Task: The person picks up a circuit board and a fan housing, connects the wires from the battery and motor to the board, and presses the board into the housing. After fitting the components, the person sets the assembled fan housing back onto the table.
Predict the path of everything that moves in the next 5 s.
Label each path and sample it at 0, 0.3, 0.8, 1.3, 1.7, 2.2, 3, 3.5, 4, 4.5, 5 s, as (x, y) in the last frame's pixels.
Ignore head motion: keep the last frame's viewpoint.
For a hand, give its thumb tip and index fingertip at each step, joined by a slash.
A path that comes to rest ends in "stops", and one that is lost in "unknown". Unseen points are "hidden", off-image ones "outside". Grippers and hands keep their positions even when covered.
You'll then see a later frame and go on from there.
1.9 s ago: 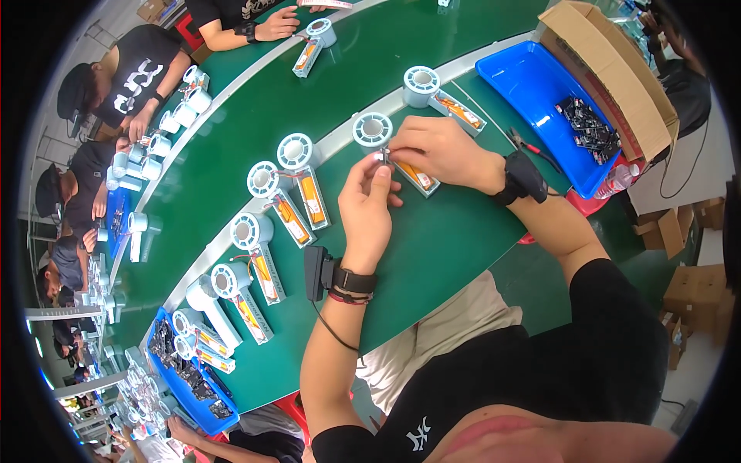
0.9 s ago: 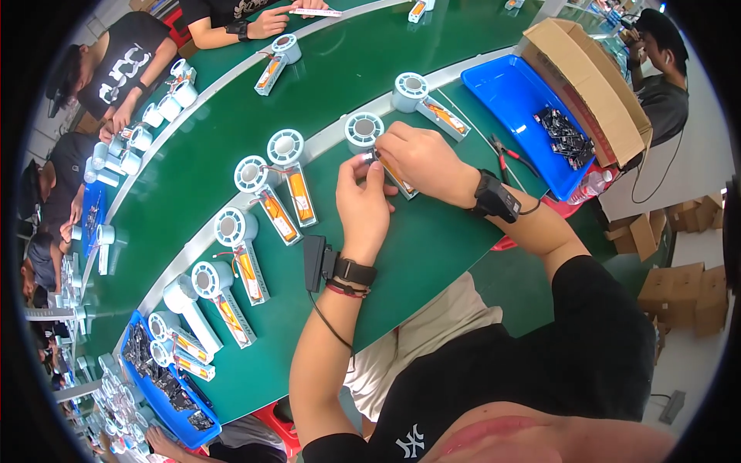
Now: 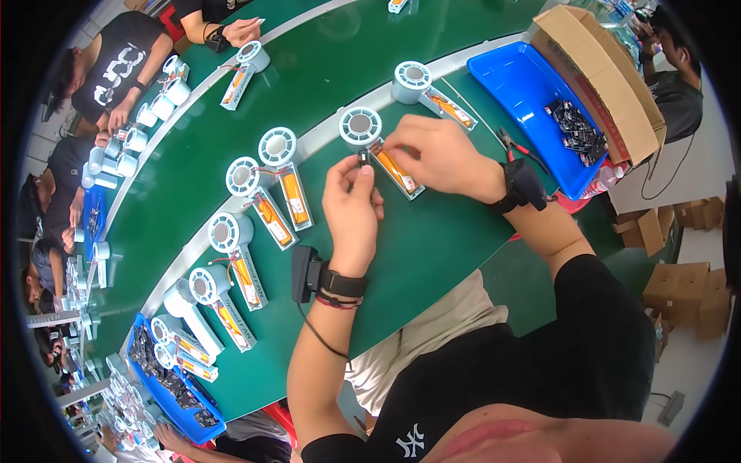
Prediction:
light blue fan housing with battery: (381, 152) (381, 147) (384, 151) (389, 153) (382, 153) (387, 152) (388, 154) (395, 152) (387, 153) (359, 156) (303, 53)
narrow black circuit board: (365, 162) (367, 176) (374, 175) (374, 186) (377, 187) (384, 180) (399, 178) (408, 174) (407, 171) (376, 169) (313, 66)
left hand: (367, 168)/(360, 161) (359, 164)/(358, 159) (371, 165)/(365, 159) (365, 173)/(361, 165) (364, 170)/(363, 164) (366, 168)/(361, 164) (371, 165)/(362, 158) (377, 161)/(366, 155) (386, 156)/(375, 152) (385, 153)/(372, 150) (376, 153)/(371, 149)
right hand: (399, 145)/(393, 139) (391, 161)/(390, 155) (387, 154)/(382, 147) (389, 159)/(380, 149) (395, 169)/(383, 153) (399, 171)/(390, 153) (403, 174)/(390, 153) (393, 144)/(389, 139) (392, 144)/(394, 142) (405, 165)/(418, 154) (326, 56)/(344, 51)

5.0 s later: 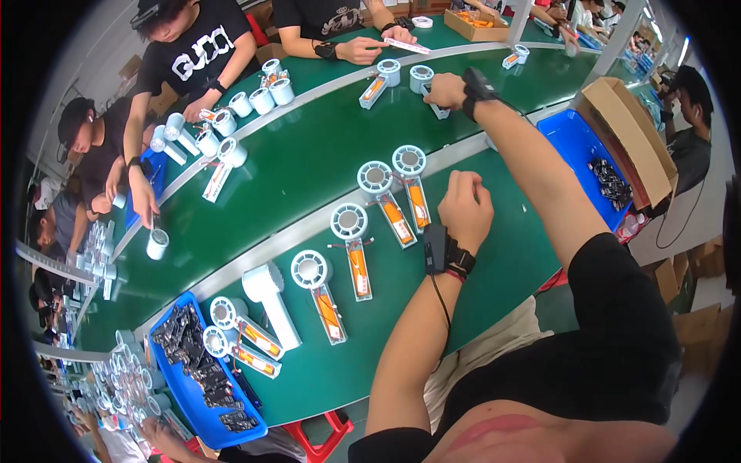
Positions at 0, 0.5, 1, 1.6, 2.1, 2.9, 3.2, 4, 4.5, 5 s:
light blue fan housing with battery: (428, 91) (413, 88) stops
narrow black circuit board: (437, 104) (420, 99) stops
light blue fan housing with battery: (380, 83) (363, 80) (394, 126) (457, 189) (464, 182) (481, 157) (472, 169) (468, 171) (470, 173) (479, 178)
narrow black circuit board: hidden hidden hidden hidden hidden (486, 180) (455, 185) (444, 184) (448, 181) (460, 179)
left hand: (475, 184)/(474, 180) (476, 191)/(472, 183) (446, 177)/(443, 175) (470, 179)/(440, 158) (473, 171)/(450, 150) (499, 192)/(492, 169) (468, 183)/(458, 179) (461, 187)/(452, 183) (461, 184)/(453, 182) (458, 178)/(460, 185)
right hand: (423, 100)/(436, 99) (336, 103)/(349, 94) (447, 120)/(434, 115) (509, 223)/(508, 204) (594, 155)/(594, 150) (499, 145)/(496, 137) (483, 184)/(475, 179) (473, 191)/(468, 186) (470, 185)/(468, 181) (472, 176)/(472, 171)

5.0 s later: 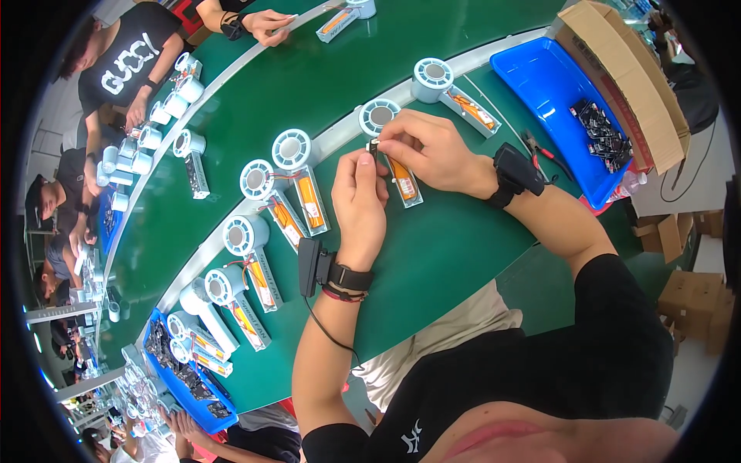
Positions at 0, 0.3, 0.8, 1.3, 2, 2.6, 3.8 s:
narrow black circuit board: (372, 152) (371, 149) (374, 157) (377, 167) (373, 159) (370, 162) (375, 170)
left hand: (365, 153)/(377, 158) (370, 154)/(373, 154) (376, 163)/(370, 159) (378, 174)/(377, 175) (372, 167)/(374, 152) (371, 168)/(368, 148) (383, 172)/(379, 150)
right hand: (384, 148)/(385, 140) (387, 144)/(387, 136) (391, 153)/(393, 144) (394, 170)/(389, 157) (405, 170)/(400, 161) (396, 155)/(382, 143) (398, 153)/(379, 138)

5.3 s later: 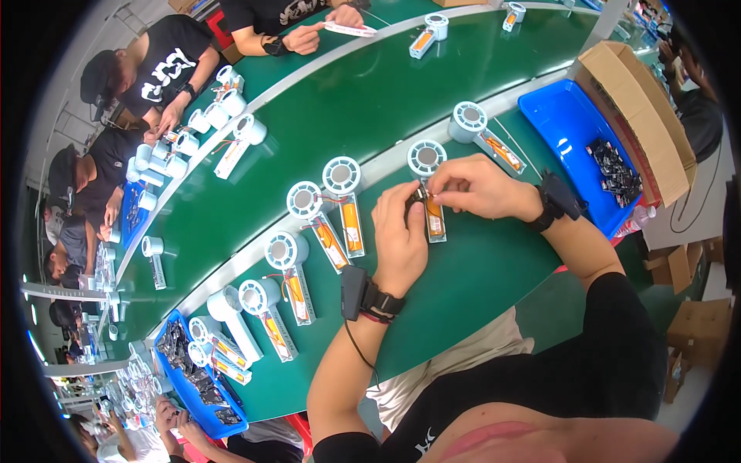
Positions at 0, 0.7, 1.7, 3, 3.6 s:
left hand: (417, 203)/(415, 183) (415, 204)/(418, 185) (432, 214)/(436, 191) (427, 198)/(424, 188) (428, 197)/(424, 194)

